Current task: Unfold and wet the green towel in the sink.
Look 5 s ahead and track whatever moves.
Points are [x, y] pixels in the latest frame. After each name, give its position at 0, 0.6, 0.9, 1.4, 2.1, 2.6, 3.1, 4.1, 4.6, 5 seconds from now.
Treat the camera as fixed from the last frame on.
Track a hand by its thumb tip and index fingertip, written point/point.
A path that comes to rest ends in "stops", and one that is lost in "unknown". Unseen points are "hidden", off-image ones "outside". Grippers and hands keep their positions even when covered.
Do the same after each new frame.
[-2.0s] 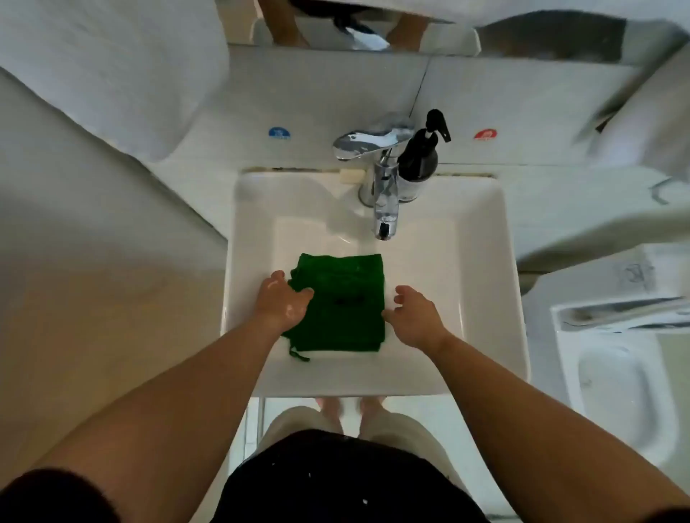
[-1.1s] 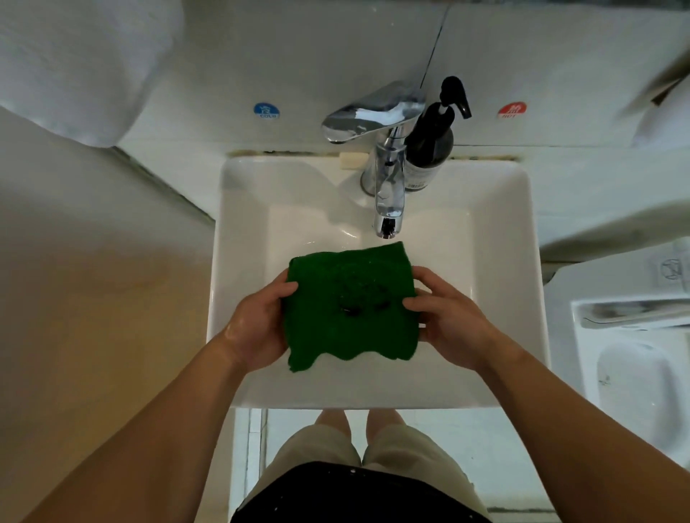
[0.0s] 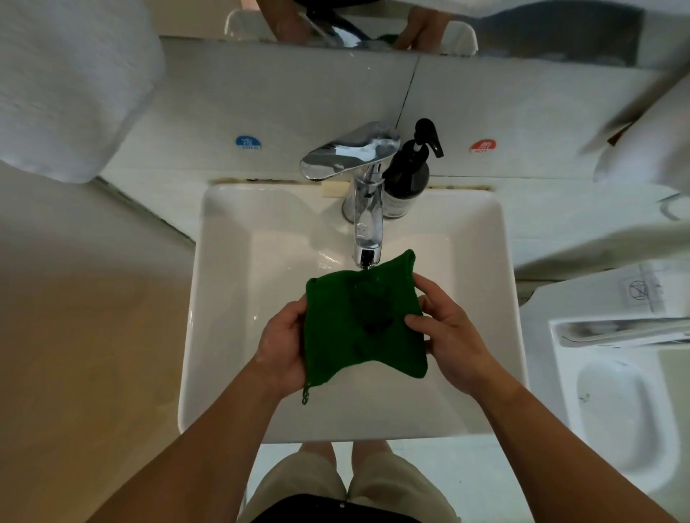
green towel: [363, 318] [364, 319] [395, 301] [470, 263] [459, 227] [453, 230] [449, 223] [451, 247] [416, 336] [383, 335]
left hand: [314, 294]/[346, 297] [341, 280]/[383, 289] [361, 264]/[408, 277] [423, 228]/[474, 226] [395, 209]/[444, 187] [399, 204]/[453, 180] [407, 194]/[456, 173] [406, 216]/[458, 200] [369, 284]/[430, 290] [325, 312]/[354, 307]
right hand: [408, 313]/[401, 274] [397, 312]/[387, 283] [450, 286]/[446, 275] [428, 109]/[424, 125] [417, 115]/[403, 132] [415, 120]/[400, 137] [412, 120]/[399, 139] [415, 121]/[401, 134] [475, 288]/[428, 317] [428, 327]/[422, 295]

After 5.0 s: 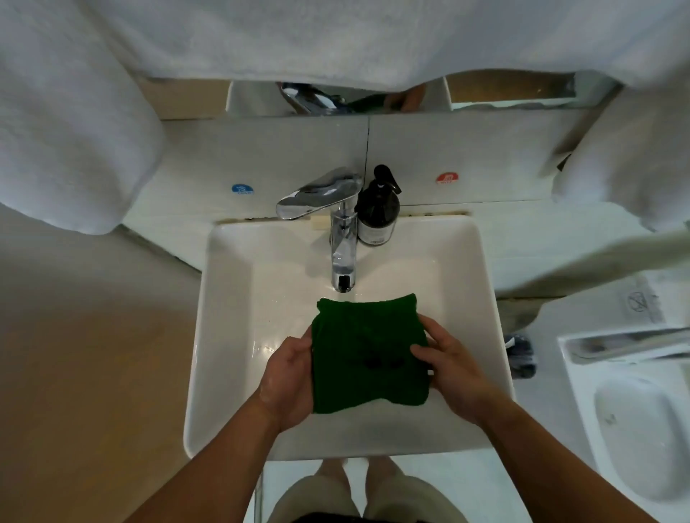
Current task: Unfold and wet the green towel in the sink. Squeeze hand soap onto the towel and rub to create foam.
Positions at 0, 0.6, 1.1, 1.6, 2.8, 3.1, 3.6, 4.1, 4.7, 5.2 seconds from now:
green towel: [369, 354] [354, 351] [342, 336] [345, 346] [351, 344] [344, 353] [334, 339] [346, 332] [353, 337] [349, 342]
left hand: [315, 334]/[343, 329] [312, 324]/[346, 324] [320, 316]/[355, 316] [335, 323]/[360, 322] [337, 325]/[362, 324] [340, 325]/[355, 322] [313, 308]/[328, 300] [324, 299]/[340, 294] [330, 300]/[351, 298] [343, 312]/[347, 294]
right hand: [411, 345]/[403, 315] [386, 328]/[375, 323] [349, 338]/[341, 321] [350, 319]/[330, 327] [353, 319]/[329, 322] [351, 321]/[333, 322] [330, 204]/[315, 226] [316, 169]/[291, 219] [314, 234]/[325, 199] [311, 254]/[310, 182]

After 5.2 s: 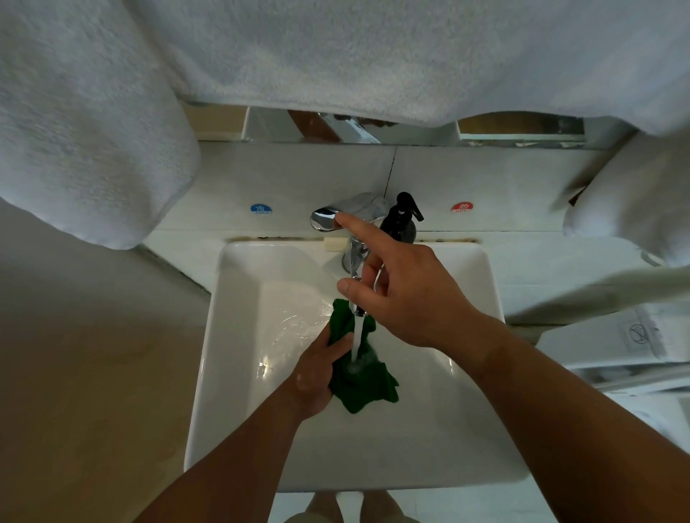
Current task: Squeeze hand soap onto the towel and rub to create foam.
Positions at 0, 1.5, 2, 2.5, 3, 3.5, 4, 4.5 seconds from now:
green towel: [360, 367] [365, 368] [345, 359] [361, 362] [345, 372] [354, 355] stops
left hand: [356, 335]/[358, 317] [325, 341]/[343, 341] [333, 329]/[350, 335] [347, 335]/[369, 345] [329, 325]/[350, 342] [338, 376]/[336, 333] [338, 373]/[341, 343] [348, 355]/[342, 346]
right hand: [336, 277]/[338, 207] [395, 344]/[390, 329] [349, 348]/[341, 362] [374, 318]/[360, 346] [352, 337]/[334, 356] [367, 383]/[362, 335] [362, 383]/[361, 348] [360, 355]/[363, 344]

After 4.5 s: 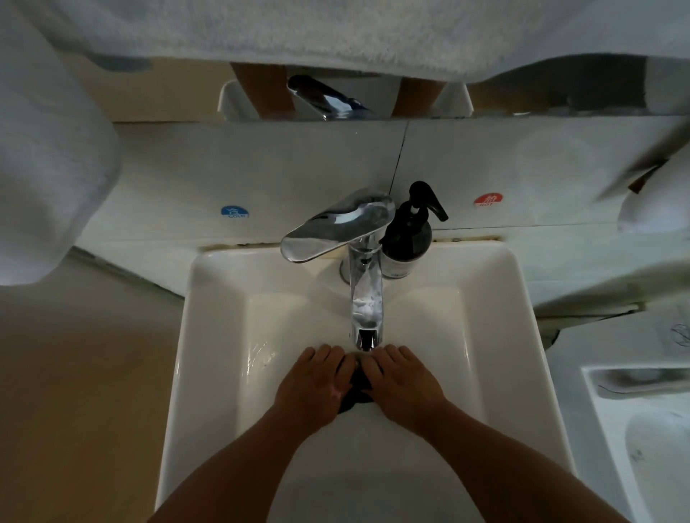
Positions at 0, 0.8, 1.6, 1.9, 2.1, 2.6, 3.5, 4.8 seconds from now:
green towel: [358, 381] [358, 368] [361, 369] [358, 369] [361, 362] [358, 372] [361, 361] [358, 374]
left hand: [351, 378]/[343, 366] [352, 368]/[349, 344] [349, 368]/[350, 350] [360, 382]/[349, 350] [364, 363]/[345, 353] [362, 383]/[351, 350] [357, 354]/[346, 338] [358, 386]/[352, 349]
right hand: [365, 375]/[369, 363] [360, 365]/[366, 353] [369, 373]/[374, 361] [358, 386]/[364, 354] [363, 362]/[375, 356] [359, 390]/[361, 355] [364, 358]/[368, 350] [356, 399]/[366, 347]

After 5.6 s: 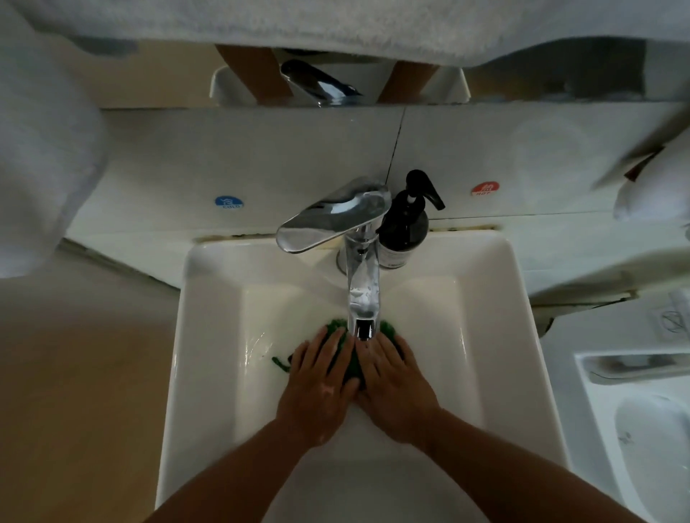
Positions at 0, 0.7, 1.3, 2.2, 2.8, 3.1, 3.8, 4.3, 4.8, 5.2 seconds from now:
green towel: [355, 361] [352, 368] [358, 348] [351, 357] [362, 351] [356, 383] [355, 376] [363, 345] [355, 354] [357, 356]
left hand: [353, 376]/[346, 341] [350, 384]/[343, 346] [353, 343]/[339, 336] [335, 362]/[334, 335] [358, 340]/[337, 345] [348, 384]/[348, 350] [351, 389]/[346, 352] [365, 332]/[341, 342] [356, 356]/[345, 338] [344, 362]/[336, 337]
right hand: [353, 382]/[360, 341] [360, 400]/[365, 350] [356, 360]/[373, 350] [374, 388]/[370, 342] [355, 361]/[376, 349] [354, 407]/[362, 357] [361, 403]/[366, 353] [365, 351]/[384, 342] [369, 359]/[363, 336] [375, 373]/[374, 339]

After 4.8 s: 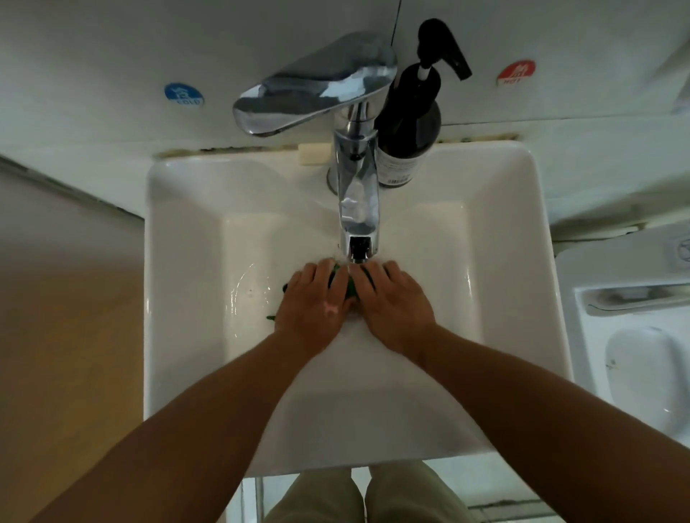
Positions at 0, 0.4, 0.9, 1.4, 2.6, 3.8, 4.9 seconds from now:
green towel: [350, 287] [353, 289] [348, 276] [347, 314] [350, 274] [342, 309] [343, 304]
left hand: [351, 290]/[340, 271] [339, 295]/[330, 270] [348, 281]/[331, 273] [343, 326]/[338, 286] [350, 283]/[338, 268] [326, 290]/[323, 273] [340, 315]/[335, 282]
right hand: [366, 292]/[359, 268] [372, 306]/[371, 271] [365, 287]/[366, 273] [362, 336]/[354, 294] [363, 286]/[360, 265] [366, 307]/[370, 281] [352, 324]/[351, 289]

